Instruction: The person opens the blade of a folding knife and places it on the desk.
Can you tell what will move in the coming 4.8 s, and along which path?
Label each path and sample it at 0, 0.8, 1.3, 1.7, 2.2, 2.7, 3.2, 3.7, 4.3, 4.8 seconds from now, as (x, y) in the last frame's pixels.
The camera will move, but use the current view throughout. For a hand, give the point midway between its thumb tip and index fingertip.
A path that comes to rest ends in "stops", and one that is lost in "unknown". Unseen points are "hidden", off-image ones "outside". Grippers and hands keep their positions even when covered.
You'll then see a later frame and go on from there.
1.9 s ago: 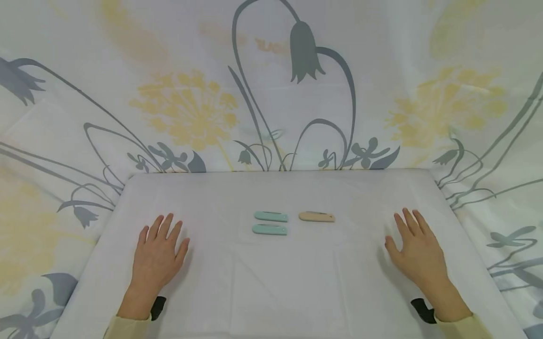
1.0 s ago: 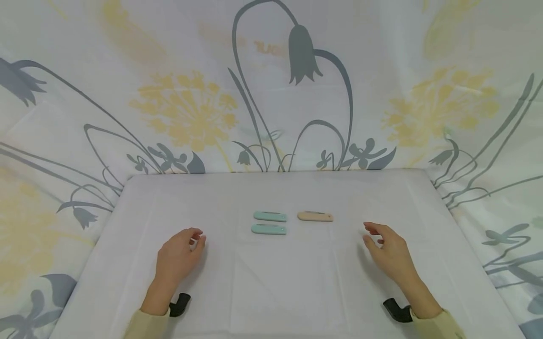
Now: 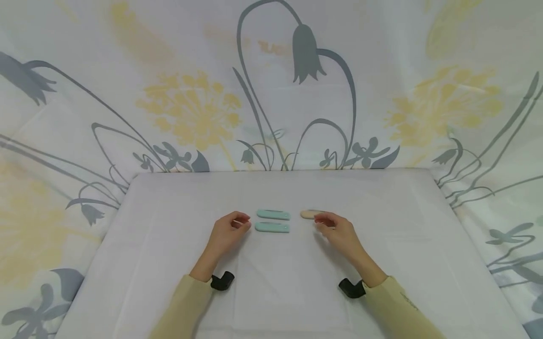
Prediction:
mint green folding knife: (273, 228) (274, 227) (273, 228) (272, 229) (272, 230) (274, 229) (278, 230) (284, 236) stops
left hand: (252, 221) (260, 224) (261, 227) (262, 227) (261, 225) (264, 225) (272, 229) (279, 234) stops
right hand: (318, 220) (291, 225) (288, 229) (289, 229) (289, 229) (290, 228) (295, 229) (288, 231) stops

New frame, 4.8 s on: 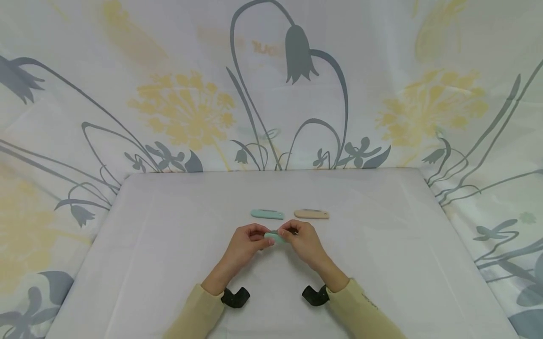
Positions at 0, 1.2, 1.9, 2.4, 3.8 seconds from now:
left hand: (275, 236) (273, 238) (275, 238) (273, 235) (264, 232)
right hand: (281, 232) (277, 226) (279, 226) (286, 220) (307, 219)

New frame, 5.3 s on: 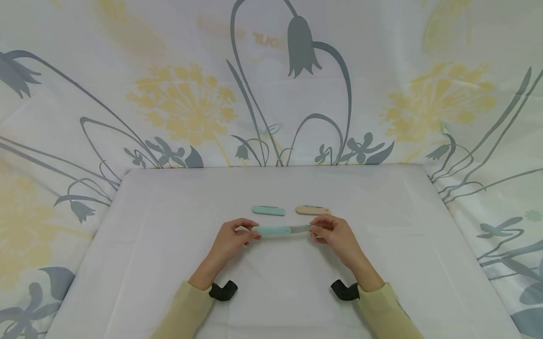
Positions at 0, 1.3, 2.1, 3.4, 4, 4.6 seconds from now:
left hand: (260, 229) (262, 234) (254, 220) (256, 205) (260, 209) (264, 215)
right hand: (313, 225) (314, 233) (311, 221) (286, 210) (287, 208) (289, 217)

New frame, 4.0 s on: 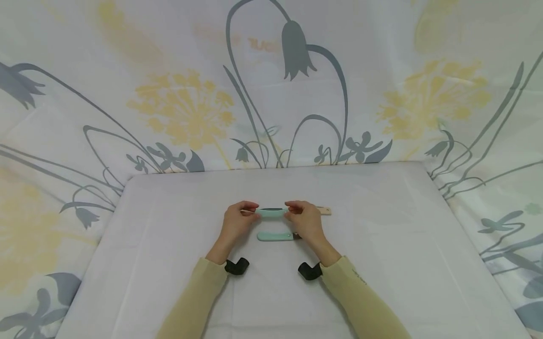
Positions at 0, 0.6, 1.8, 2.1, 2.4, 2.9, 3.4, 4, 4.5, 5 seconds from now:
mint green folding knife: (271, 213) (274, 219) (279, 230) (280, 233) (281, 233) (282, 233) (281, 233) (282, 235) (285, 236) (286, 236)
left hand: (261, 210) (265, 216) (274, 229) (277, 231) (278, 231) (279, 232) (277, 229) (280, 233) (280, 232) (277, 229)
right hand: (288, 209) (290, 217) (287, 224) (283, 226) (285, 226) (288, 223) (285, 221) (275, 226) (279, 220) (286, 213)

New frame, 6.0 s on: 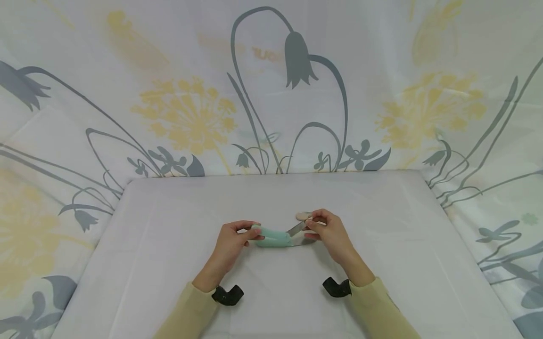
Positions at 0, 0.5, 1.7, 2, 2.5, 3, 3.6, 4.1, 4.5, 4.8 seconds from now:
left hand: (263, 227) (261, 222) (261, 226) (260, 227) (261, 231) (261, 231) (261, 222) (277, 209) (294, 209) (299, 212)
right hand: (309, 220) (312, 222) (313, 222) (314, 225) (313, 229) (313, 229) (319, 226) (332, 216) stops

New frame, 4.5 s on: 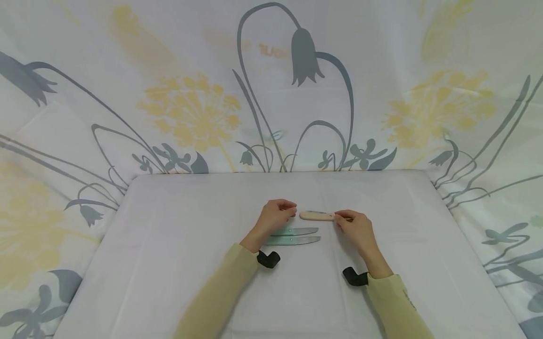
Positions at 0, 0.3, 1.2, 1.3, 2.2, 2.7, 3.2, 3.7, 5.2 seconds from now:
beige folding knife: (316, 216) (317, 216) (317, 215) (315, 214) (311, 216) (302, 223) (293, 230) (292, 235) (298, 241)
left hand: (298, 208) (303, 211) (302, 209) (301, 209) (298, 213) (293, 220) (284, 228) (285, 233) (286, 237)
right hand: (337, 214) (336, 214) (334, 215) (334, 215) (327, 218) (320, 223) (312, 227) (299, 226) (301, 222)

